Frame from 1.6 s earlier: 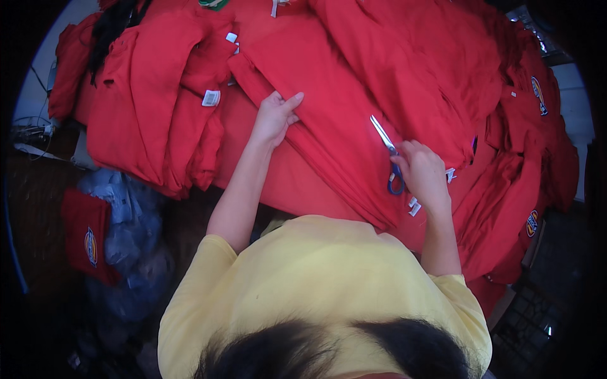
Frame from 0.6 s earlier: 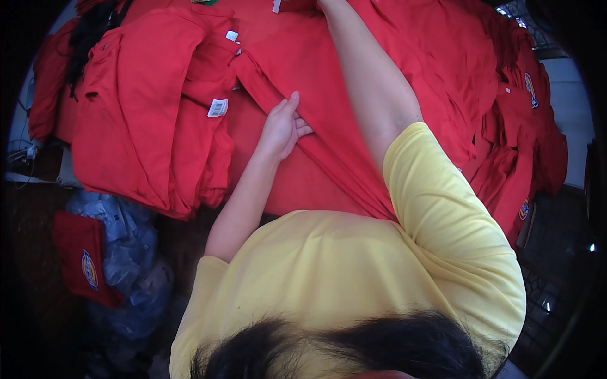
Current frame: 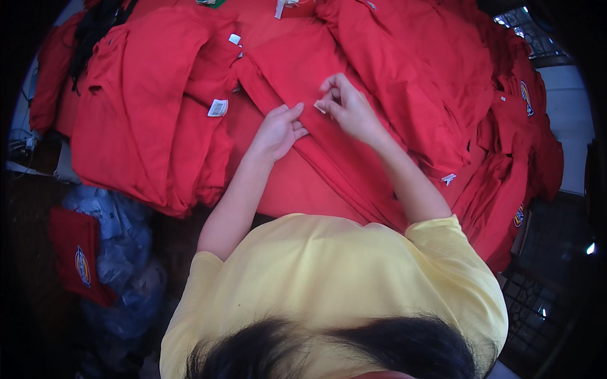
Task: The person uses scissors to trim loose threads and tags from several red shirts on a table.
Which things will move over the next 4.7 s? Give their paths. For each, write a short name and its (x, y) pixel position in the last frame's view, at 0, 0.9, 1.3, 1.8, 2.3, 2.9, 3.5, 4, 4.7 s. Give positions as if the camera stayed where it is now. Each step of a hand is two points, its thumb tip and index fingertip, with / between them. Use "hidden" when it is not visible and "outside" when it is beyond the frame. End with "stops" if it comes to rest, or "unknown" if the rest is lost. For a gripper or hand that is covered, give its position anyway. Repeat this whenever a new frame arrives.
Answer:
blue-handled scissors: hidden (402, 163) (402, 163) (395, 155) (395, 159) (435, 226) stops
small piece of tape: (320, 108) hidden hidden (368, 123) (368, 123) (343, 109) (512, 176) hidden hidden
red shirt: (327, 128) (322, 113) (317, 105) (323, 119) (316, 123) (303, 116) (364, 112) (408, 80) (393, 77)
left hand: (300, 103)/(303, 103) (304, 83)/(310, 82) (235, 39)/(260, 33) (265, 41)/(254, 34) (236, 20)/(230, 22) (218, 24)/(210, 19) outside outside outside
right hand: (319, 99)/(323, 88) (328, 104)/(339, 112) (345, 120)/(355, 127) (391, 144)/(392, 143) (405, 186)/(410, 169) (424, 241)/(432, 233) (373, 217)/(382, 205) (456, 145)/(461, 141) (509, 304)/(526, 311)

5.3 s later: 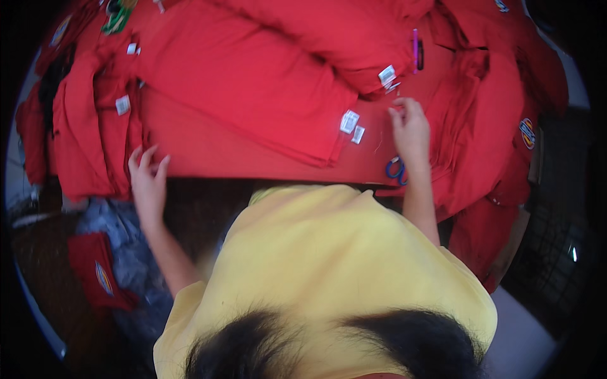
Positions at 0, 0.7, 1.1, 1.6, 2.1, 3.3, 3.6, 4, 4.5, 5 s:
blue-handled scissors: (397, 159) (407, 143) (370, 135) (335, 142) (334, 140) (331, 136) (326, 138) (310, 84) (302, 105) (256, 111)
red shirt: (251, 85) (258, 80) (261, 76) (260, 79) (259, 75) (259, 80) (260, 80) (240, 79) (245, 82) (239, 78)
left hand: (167, 154)/(157, 144) (233, 96)/(246, 101) (276, 113)/(264, 93) (286, 126)/(284, 110) (293, 125)/(288, 108) (307, 133)/(294, 108) (305, 135)/(289, 109) (322, 151)/(311, 122) (190, 84)/(212, 72) (213, 105)/(210, 91)
right hand: (393, 114)/(397, 108) (409, 165)/(411, 144) (376, 158)/(369, 131) (353, 167)/(345, 135) (354, 165)/(344, 132) (351, 157)/(338, 131) (349, 154)/(334, 131) (323, 127)/(322, 85) (316, 130)/(315, 102) (282, 133)/(275, 102)

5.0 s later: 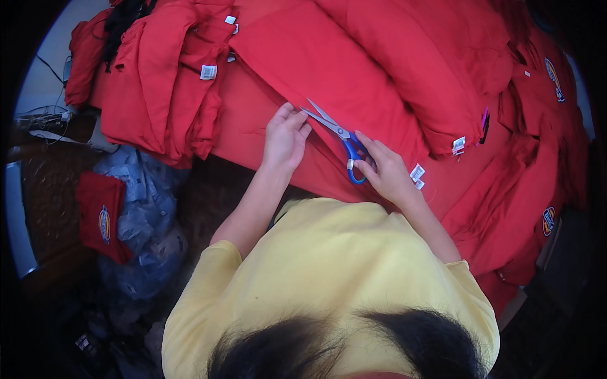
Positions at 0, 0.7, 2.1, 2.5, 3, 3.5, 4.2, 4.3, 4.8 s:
blue-handled scissors: (342, 135) (333, 122) (329, 115) (331, 104) (336, 100) (324, 96) (312, 95) (311, 97) (319, 67)
red shirt: (327, 95) (330, 82) (327, 79) (327, 79) (328, 78) (329, 77) (326, 76) (326, 76) (332, 71)
left hand: (303, 111)/(302, 97) (307, 108)/(301, 89) (294, 87)/(296, 82) (292, 82)/(292, 75) (293, 85)/(291, 74) (297, 92)/(292, 75) (286, 86)/(281, 67) (287, 87)/(281, 66) (266, 54)/(271, 49)
right hand: (358, 163)/(360, 133) (354, 146)/(349, 119) (347, 136)/(334, 122) (348, 139)/(353, 104) (351, 131)/(351, 104) (342, 123)/(340, 95) (329, 117)/(325, 94) (329, 118)/(324, 98) (325, 96)/(328, 70)

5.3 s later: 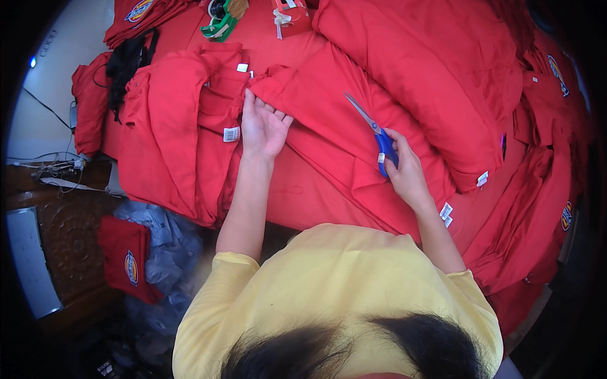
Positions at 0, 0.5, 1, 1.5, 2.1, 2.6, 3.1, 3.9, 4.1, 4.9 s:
blue-handled scissors: (377, 131) (315, 107) (307, 104) (492, 132) (481, 218) stops
red shirt: (346, 123) (357, 101) (353, 99) (365, 138) (379, 147) (420, 88) (426, 72) (480, 136) stops
red shirt: hidden hidden hidden hidden hidden (379, 155) (379, 155) (368, 153) (374, 165) (392, 181)
left hand: (255, 90)/(274, 82) (267, 93)/(266, 80) (267, 94)/(266, 85) (243, 97)/(228, 85) (211, 11)/(220, 3) (365, 13)/outside outside (350, 153)/(339, 119) (327, 160)/(297, 130) (353, 199)/(340, 194)
right hand: (384, 157)/(388, 132) (335, 139)/(331, 103) (330, 128)/(320, 98) (481, 164)/(488, 142) (424, 236)/(430, 227) (483, 148)/(486, 144) (497, 108)/(500, 115) (379, 180)/(377, 157) (401, 220)/(392, 205) (429, 263)/(428, 250)

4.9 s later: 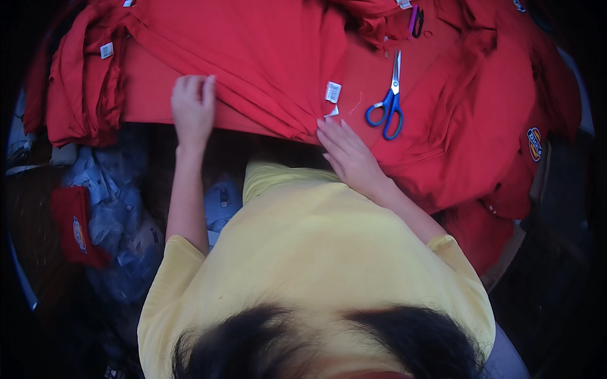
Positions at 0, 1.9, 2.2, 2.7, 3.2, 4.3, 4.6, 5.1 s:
blue-handled scissors: (395, 92) (404, 102) (401, 106) (310, 120) (305, 115) (296, 104) (297, 99) (292, 82)
red shirt: (251, 52) (255, 22) (245, 20) (225, 27) (226, 25) (233, 19) (231, 13) (230, 7)
left hand: (211, 80)/(200, 80) (254, 76)/(252, 56) (252, 65)/(250, 49) (252, 80)/(256, 60) (261, 82)/(262, 61) (262, 82)/(257, 54) (267, 84)/(257, 55) (263, 74)/(254, 43)
right hand: (329, 156)/(321, 135) (392, 127)/(410, 110) (396, 133)/(398, 114) (323, 151)/(328, 116) (319, 147)/(319, 111) (317, 135)/(312, 101) (319, 128)/(309, 102) (317, 114)/(307, 88)

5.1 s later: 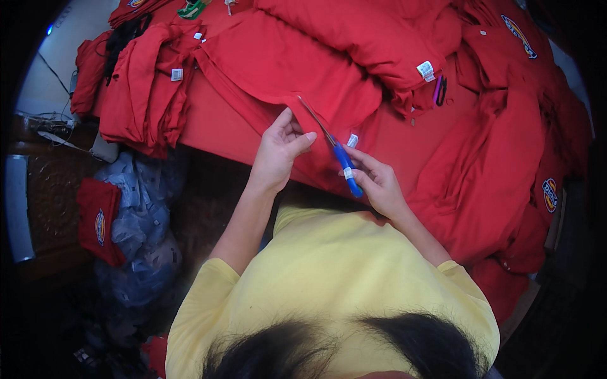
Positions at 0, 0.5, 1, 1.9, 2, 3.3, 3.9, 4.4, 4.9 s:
blue-handled scissors: (335, 143) (328, 134) (324, 126) (301, 109) (302, 109) (286, 56) (246, 50) (254, 55) (268, 49)
red shirt: (294, 74) (293, 71) (292, 65) (286, 64) (285, 64) (271, 75) (267, 67) stops
left hand: (315, 134)/(309, 106) (306, 121)/(303, 100) (300, 112)/(299, 95) (277, 94)/(275, 76) (277, 95)/(275, 78) (207, 49)/(213, 46) (217, 45)/(218, 41) (214, 45)/(216, 41) (237, 38)/(243, 39)
right hand: (352, 172)/(346, 149) (344, 161)/(341, 138) (339, 152)/(336, 129) (318, 133)/(314, 110) (320, 133)/(316, 111) (298, 78)/(296, 55) (262, 66)/(256, 45) (273, 69)/(268, 54) (283, 67)/(278, 49)

